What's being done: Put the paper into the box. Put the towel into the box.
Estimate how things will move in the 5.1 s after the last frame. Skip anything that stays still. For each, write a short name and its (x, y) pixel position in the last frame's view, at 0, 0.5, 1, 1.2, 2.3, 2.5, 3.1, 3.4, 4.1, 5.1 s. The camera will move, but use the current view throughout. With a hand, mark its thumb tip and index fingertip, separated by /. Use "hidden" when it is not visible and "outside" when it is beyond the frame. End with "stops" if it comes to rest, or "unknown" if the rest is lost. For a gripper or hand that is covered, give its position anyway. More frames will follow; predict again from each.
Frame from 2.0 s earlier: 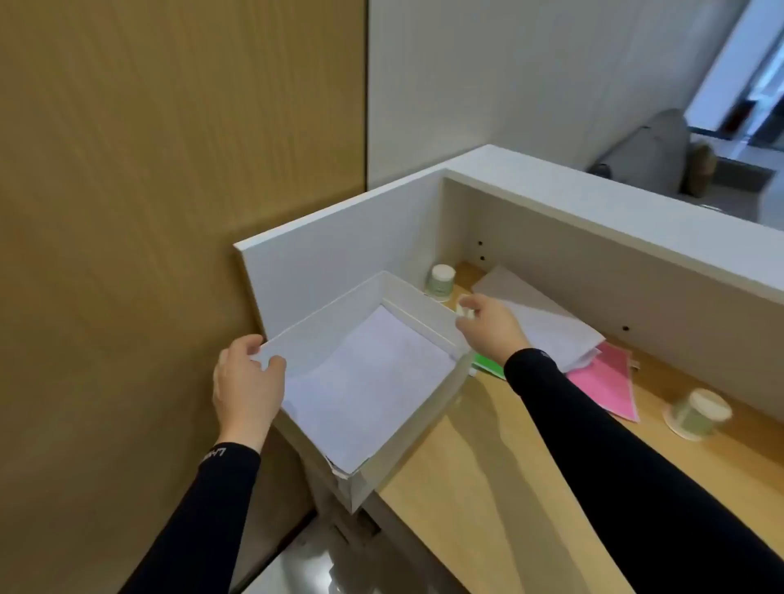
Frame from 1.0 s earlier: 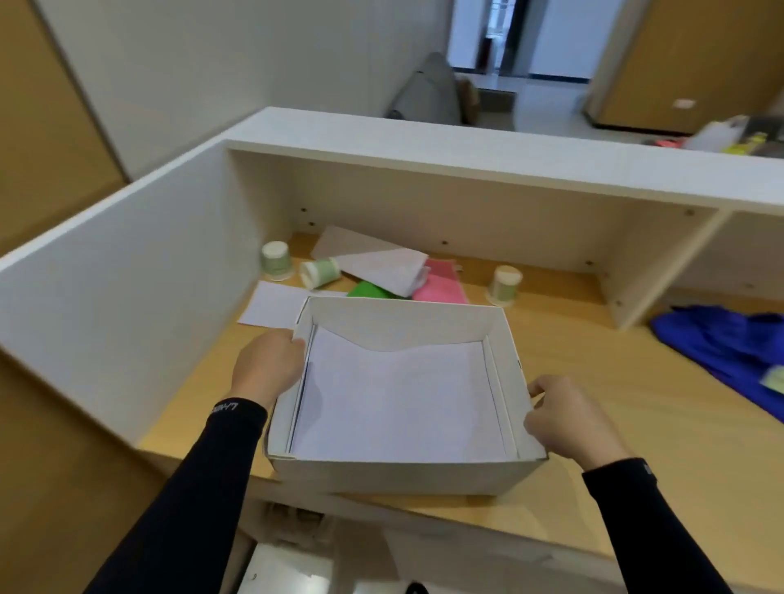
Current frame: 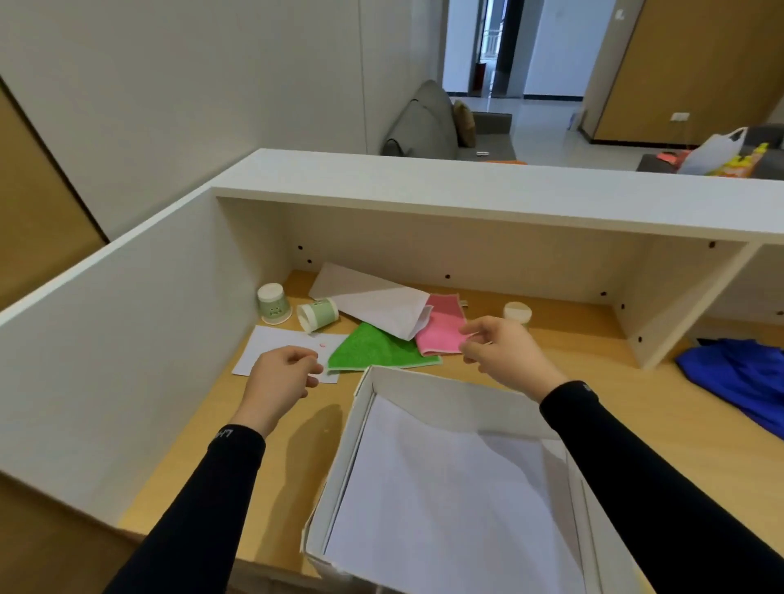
large folded white paper: (374, 300) (372, 297) (399, 290) (438, 293) (477, 509) stops
small white paper with red mark: (284, 349) (284, 349) (284, 349) (284, 349) (284, 349) (284, 349) (295, 350) (287, 303) (460, 429) (476, 517)
left hand: (309, 359)/(319, 355) (335, 354)/(342, 354) (300, 316)/(301, 314) (326, 282)/(319, 281) (282, 340)/(289, 343) (261, 366)/(265, 367) (259, 348)/(259, 354) (238, 302)/(246, 301) (391, 401)/(396, 395) (401, 344)/(408, 339)
right hand: (464, 340)/(456, 328) (398, 318)/(413, 319) (425, 299)/(423, 297) (492, 310)/(483, 304) (429, 330)/(425, 327) (356, 332)/(353, 330) (331, 362)/(326, 358) (321, 317)/(323, 326) (505, 414)/(503, 405) (456, 343)/(448, 332)

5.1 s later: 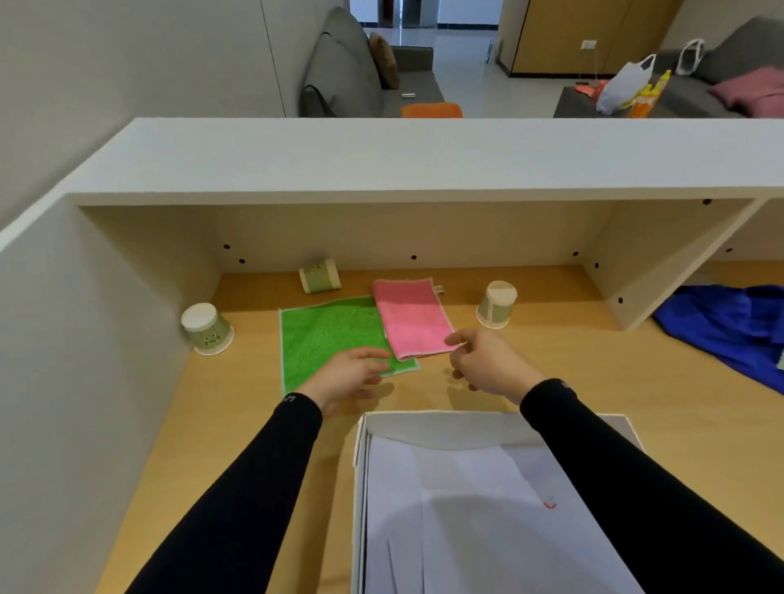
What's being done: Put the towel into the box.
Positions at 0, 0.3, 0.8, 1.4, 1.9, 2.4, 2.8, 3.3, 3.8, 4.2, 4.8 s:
pink towel: (413, 317) (413, 317) (417, 307) (392, 363) (465, 502) stops
green towel: (333, 337) (333, 337) (333, 337) (333, 337) (333, 337) (354, 341) (359, 340) (346, 373) (372, 337) (469, 412) (453, 488)
left hand: (387, 363)/(394, 354) (414, 356)/(411, 340) (421, 335)/(412, 331) (376, 314)/(386, 304) (385, 417)/(385, 417) (303, 373)/(292, 362) (324, 355)/(308, 349) (327, 384)/(326, 373) (300, 345)/(292, 338) (401, 414)/(392, 384) (297, 349)/(298, 345)
right hand: (456, 355)/(441, 339) (443, 367)/(443, 329) (459, 357)/(457, 333) (473, 325)/(447, 316) (507, 425)/(502, 418) (418, 333)/(409, 328) (390, 328)/(400, 316) (393, 359)/(390, 345) (444, 335)/(436, 326) (563, 402)/(564, 379) (421, 343)/(411, 329)

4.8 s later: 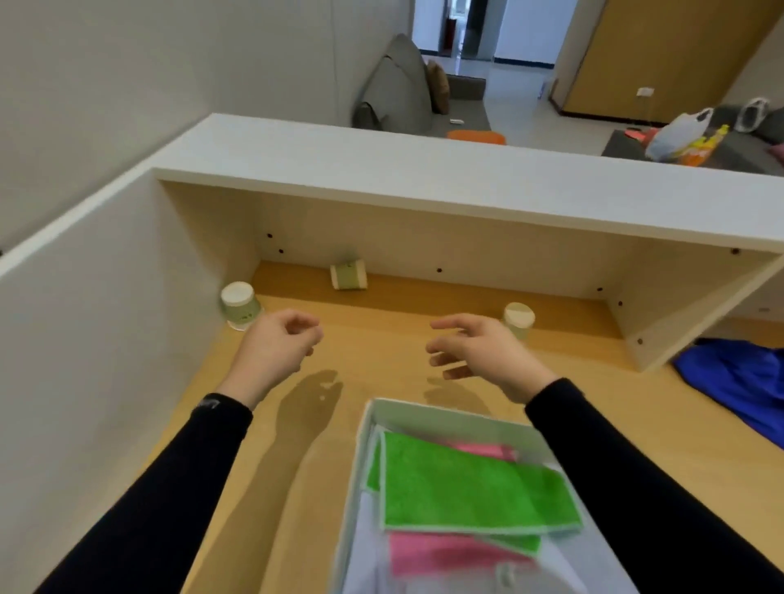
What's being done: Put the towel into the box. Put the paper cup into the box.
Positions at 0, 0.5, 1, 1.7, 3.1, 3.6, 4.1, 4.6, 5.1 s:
green and white paper cup: (240, 305) (240, 304) (264, 306) (314, 313) hidden hidden hidden outside outside
green and white paper cup: (349, 274) (349, 274) (349, 274) (349, 274) (349, 274) (349, 273) (385, 301) (450, 483) (442, 544)
left hand: (321, 330)/(322, 327) (234, 318)/(221, 296) (264, 314)/(244, 311) (309, 296)/(302, 277) (337, 305)/(335, 291) (342, 285)/(341, 287) (373, 298)/(372, 276) (442, 488)/(450, 452) (482, 341)/(483, 338)
right hand: (433, 341)/(427, 327) (267, 305)/(271, 287) (278, 305)/(282, 299) (325, 315)/(331, 313) (386, 292)/(386, 282) (352, 282)/(358, 268) (387, 270)/(375, 286) (474, 471)/(487, 500) (547, 353)/(542, 341)

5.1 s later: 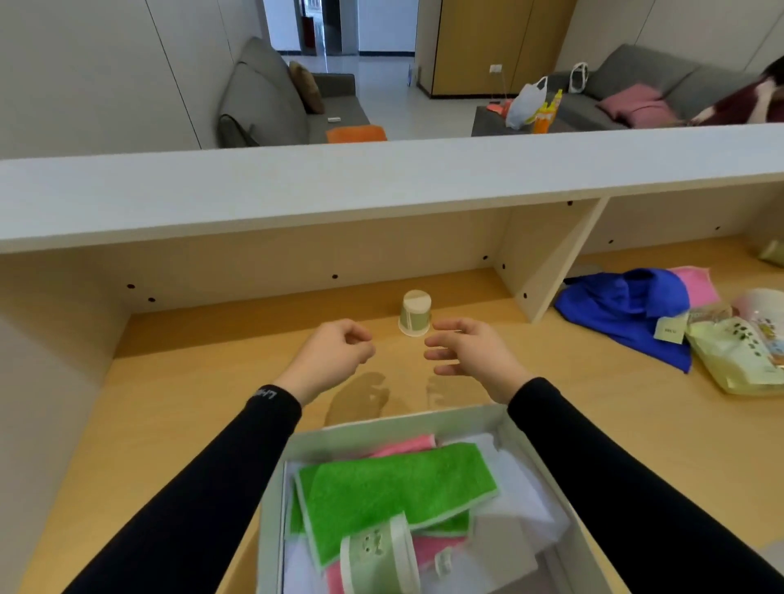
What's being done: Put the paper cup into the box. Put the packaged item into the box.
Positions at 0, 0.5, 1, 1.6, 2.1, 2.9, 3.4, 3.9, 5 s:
white cardboard box: (423, 514) (423, 514) (423, 514) (423, 514) (430, 571) (757, 485) (744, 455) stops
green and white paper cup: (415, 312) (415, 314) (410, 330) (721, 438) stops
plastic package of paper cups: (741, 347) (741, 347) (741, 347) (741, 347) (741, 347) (741, 347) (741, 347) (737, 351) (712, 392)
left hand: (374, 343)/(375, 339) (420, 315)/(395, 279) (423, 316)/(408, 301) (430, 473)/(406, 392) (272, 484)/(269, 493) (606, 434)/(608, 449) (645, 356)/(590, 332) (756, 335)/(739, 343) (730, 352)/(724, 366)
right hand: (437, 336)/(432, 325) (434, 309)/(438, 300) (438, 305)/(435, 302) (466, 439)/(454, 418) (563, 514)/(564, 522) outside outside outside outside

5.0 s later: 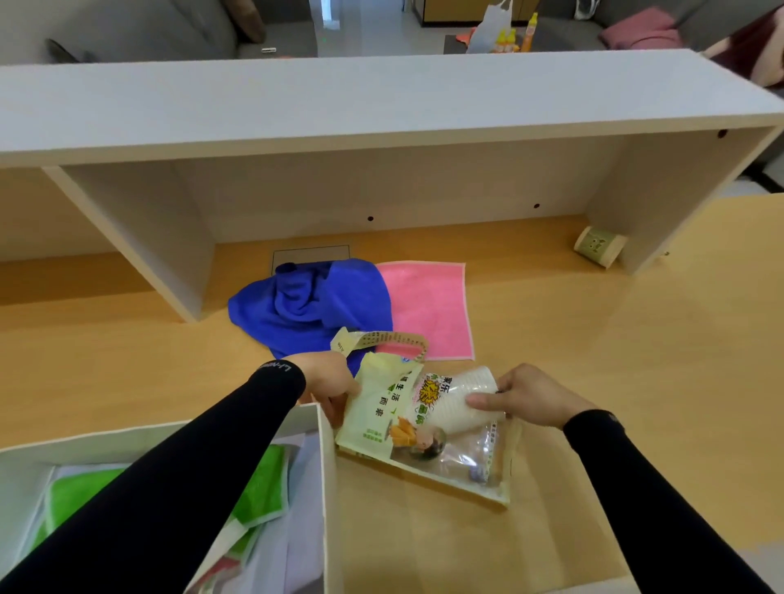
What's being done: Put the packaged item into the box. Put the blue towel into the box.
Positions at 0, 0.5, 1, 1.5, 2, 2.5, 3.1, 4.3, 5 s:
plastic package of paper cups: (426, 423) (430, 423) (341, 301) (208, 487) (243, 545) (207, 546) stops
blue towel: (312, 306) (312, 306) (312, 306) (312, 306) (312, 306) (321, 319) (319, 332) (271, 492) (270, 497)
left hand: (359, 390)/(350, 407) (369, 394)/(366, 397) (199, 281)/(194, 294) outside (53, 505)/(73, 475) (240, 326)/(249, 319) (299, 310)/(295, 305) (158, 532)/(207, 459) (285, 336)/(300, 332)
right hand: (465, 406)/(503, 413) (481, 408)/(488, 408) (402, 312)/(418, 315) (137, 477)/(139, 473) (158, 513)/(194, 485) (334, 324)/(368, 291) (333, 290)/(328, 288) (277, 494)/(263, 480) (394, 358)/(389, 329)

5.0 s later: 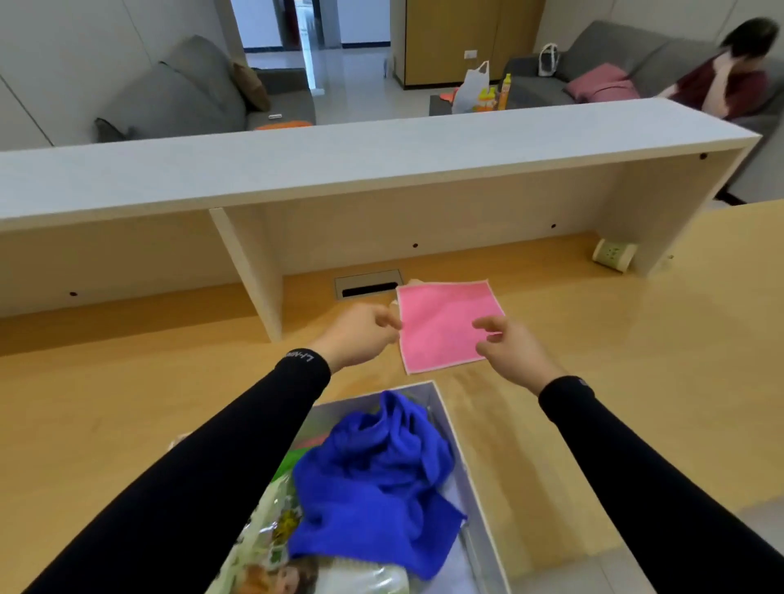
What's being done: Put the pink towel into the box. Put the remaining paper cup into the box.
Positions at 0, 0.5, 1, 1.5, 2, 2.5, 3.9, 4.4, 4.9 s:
pink towel: (447, 323) (453, 319) (428, 298) (289, 449) (283, 590) (373, 558) stops
green and white paper cup: hidden hidden (409, 292) (409, 292) (409, 292) (409, 292) (330, 327) (312, 443) (312, 443)
left hand: (398, 329)/(405, 327) (415, 347)/(409, 324) (366, 299)/(358, 277) (193, 392)/(186, 383) (205, 488)/(208, 469) (377, 332)/(381, 328) (296, 304)/(302, 297) (268, 432)/(274, 400) (503, 323)/(519, 321)
right hand: (480, 345)/(469, 324) (495, 320)/(482, 310) (484, 305)/(480, 282) (389, 361)/(405, 348) (375, 462)/(411, 453) (473, 327)/(461, 319) (355, 309)/(343, 294) (354, 409)/(339, 372) (529, 328)/(515, 317)

